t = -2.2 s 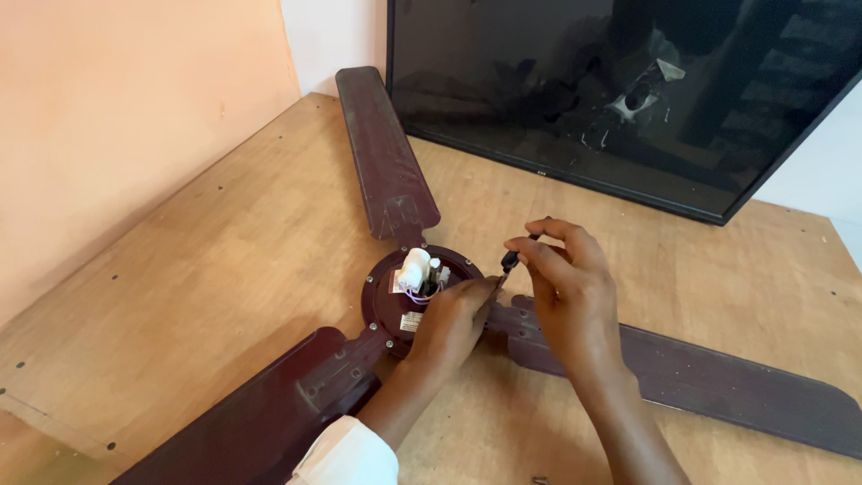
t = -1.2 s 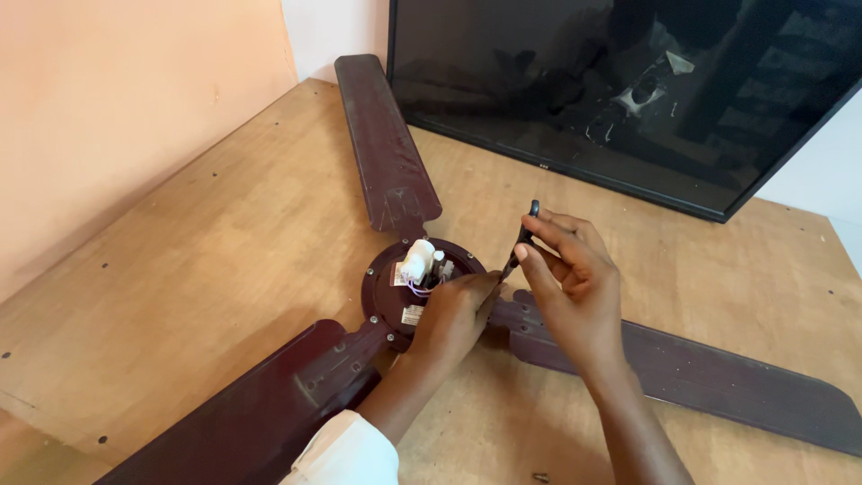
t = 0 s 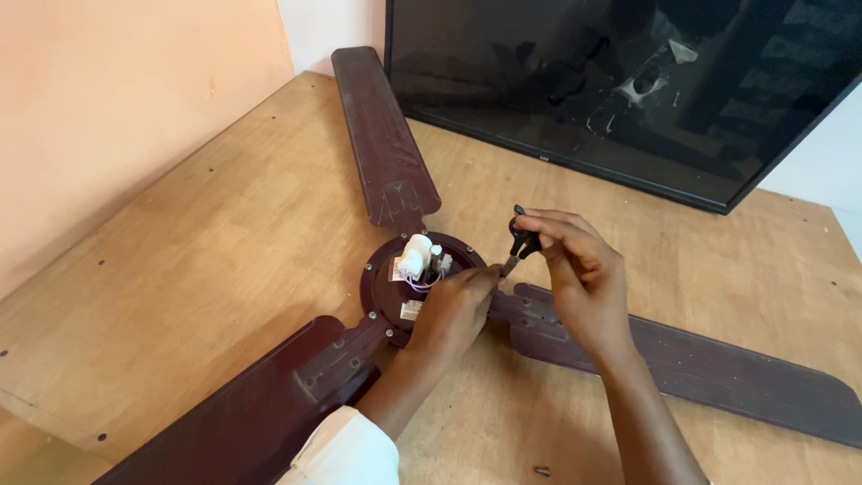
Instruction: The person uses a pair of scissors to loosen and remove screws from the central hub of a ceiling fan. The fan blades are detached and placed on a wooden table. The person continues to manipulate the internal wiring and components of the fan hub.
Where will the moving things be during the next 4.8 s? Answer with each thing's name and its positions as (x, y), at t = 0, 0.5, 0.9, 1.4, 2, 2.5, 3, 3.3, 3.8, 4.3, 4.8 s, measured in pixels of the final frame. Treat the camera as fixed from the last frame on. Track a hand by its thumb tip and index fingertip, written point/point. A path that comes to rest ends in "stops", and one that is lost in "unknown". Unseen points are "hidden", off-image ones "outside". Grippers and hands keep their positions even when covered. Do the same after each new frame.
right hand: (544, 236)/(521, 221) (537, 242)/(533, 216) (530, 242)/(511, 219) (529, 237)/(522, 211) (522, 232)/(524, 217) (518, 234)/(525, 195) (537, 240)/(539, 191) (531, 224)/(540, 188) (527, 222)/(529, 207) (524, 223)/(544, 177) (546, 234)/(542, 190)

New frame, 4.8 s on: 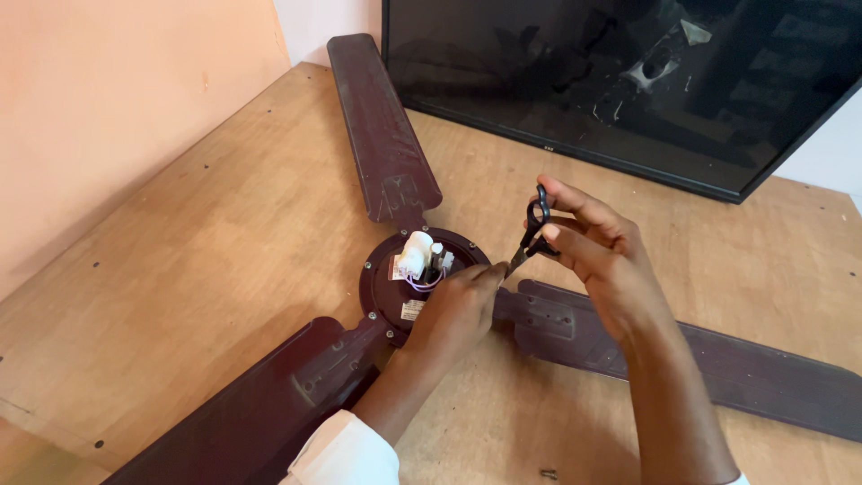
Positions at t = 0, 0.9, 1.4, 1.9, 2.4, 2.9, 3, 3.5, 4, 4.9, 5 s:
black-handled scissors: (531, 237) (539, 240) (533, 242) (532, 233) (534, 234) (526, 237) (519, 239) (528, 244) (523, 236) (513, 234) (510, 238)
right hand: (550, 228)/(545, 182) (567, 218)/(546, 201) (570, 224)/(547, 220) (549, 212)/(549, 206) (579, 214)/(560, 178) (565, 224)/(529, 213) (559, 229)/(522, 217) (559, 227)/(529, 222) (531, 223)/(528, 204) (534, 226)/(525, 193) (525, 234)/(525, 206)

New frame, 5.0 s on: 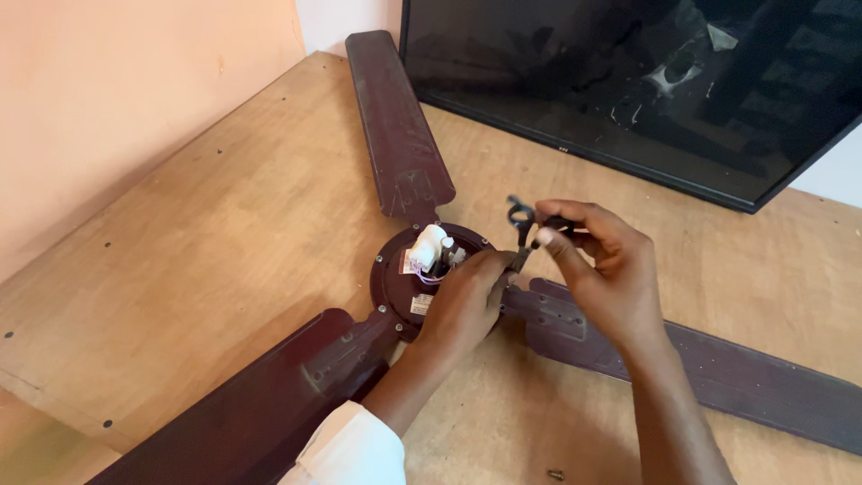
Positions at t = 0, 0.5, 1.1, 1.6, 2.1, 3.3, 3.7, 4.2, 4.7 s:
right hand: (542, 234)/(544, 206) (546, 227)/(558, 194) (542, 225)/(550, 194) (543, 223)/(550, 194) (541, 223)/(549, 193) (554, 230)/(548, 212) (544, 232)/(545, 199) (558, 230)/(537, 205) (570, 226)/(549, 205)

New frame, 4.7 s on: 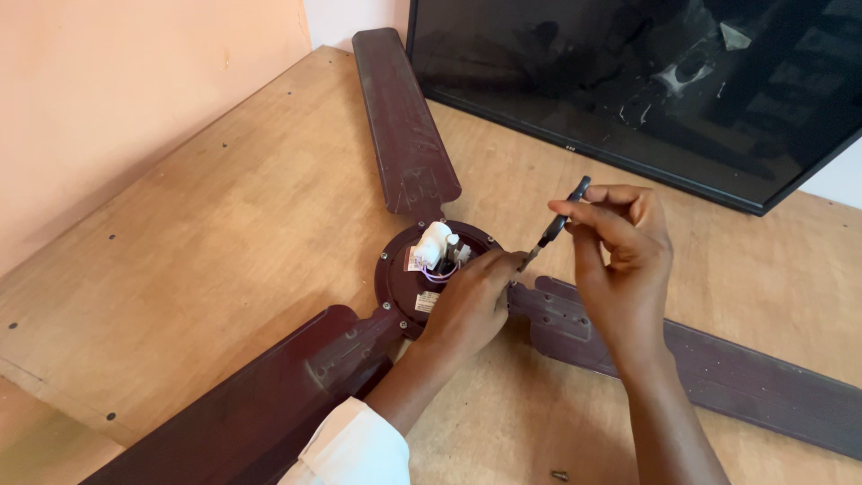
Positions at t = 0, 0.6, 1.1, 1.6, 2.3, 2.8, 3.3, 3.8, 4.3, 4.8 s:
right hand: (579, 225)/(559, 203) (560, 217)/(551, 201) (591, 221)/(560, 206) (553, 233)/(559, 204) (592, 222)/(559, 204) (565, 243)/(561, 213) (592, 235)/(558, 184) (560, 226)/(576, 209) (590, 219)/(568, 196) (554, 225)/(567, 198)

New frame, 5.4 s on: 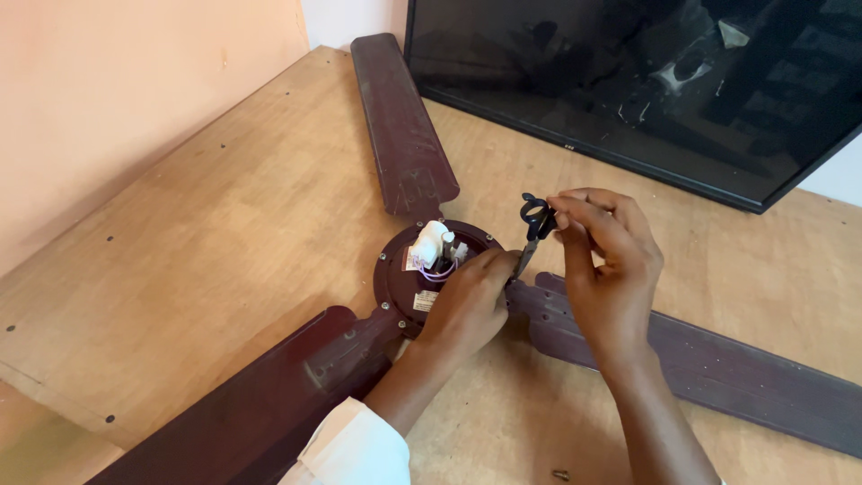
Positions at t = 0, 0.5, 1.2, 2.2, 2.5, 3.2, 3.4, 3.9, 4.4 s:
black-handled scissors: (535, 232) (543, 236) (542, 228) (527, 241) (543, 246) (557, 238) (554, 235) (552, 229) (555, 248)
right hand: (568, 215)/(558, 194) (545, 218)/(570, 196) (587, 218)/(562, 196) (563, 227)/(542, 200) (570, 224)/(556, 199) (579, 220)/(565, 193) (581, 221)/(574, 194) (563, 218)/(572, 193) (587, 233)/(567, 212)

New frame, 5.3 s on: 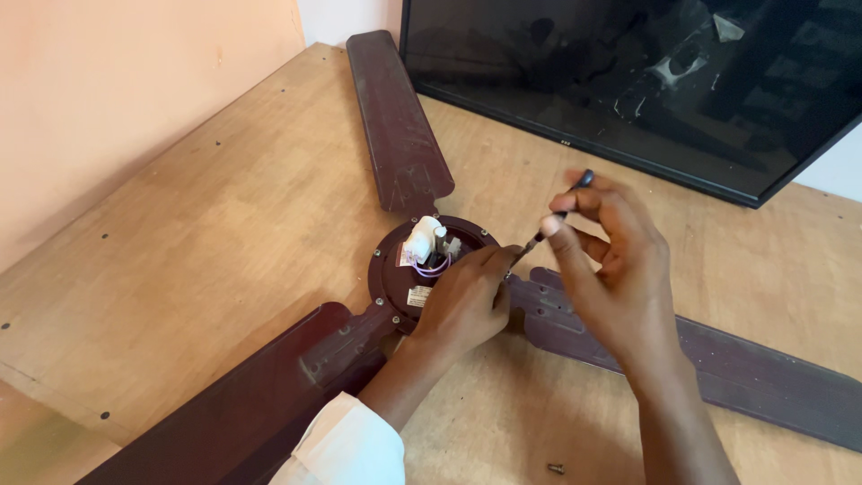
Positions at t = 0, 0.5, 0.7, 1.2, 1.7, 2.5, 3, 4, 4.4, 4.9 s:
black-handled scissors: (547, 229) (544, 232) (551, 233) (547, 229) (549, 231) (552, 237) (573, 231) (726, 242) (739, 249) (723, 262)
small metal screw: (508, 273) (506, 276) (505, 277) (505, 277) (506, 278) (509, 278) (511, 276) hidden hidden (559, 469)
left hand: (498, 290)/(515, 249) (498, 291)/(516, 250) (497, 291)/(514, 251) (501, 289)/(512, 250) (500, 291)/(516, 249) (499, 288)/(517, 257) (504, 281)/(515, 255) (539, 343)/(564, 333) (565, 459)/(563, 452) (560, 460)/(560, 448)
right hand: (550, 223)/(556, 203) (580, 216)/(559, 206) (584, 228)/(567, 200) (577, 231)/(561, 191) (578, 236)/(559, 198) (585, 238)/(553, 232) (612, 214)/(589, 201) (805, 219)/(819, 199) (813, 223)/(832, 200) (799, 232)/(800, 204)

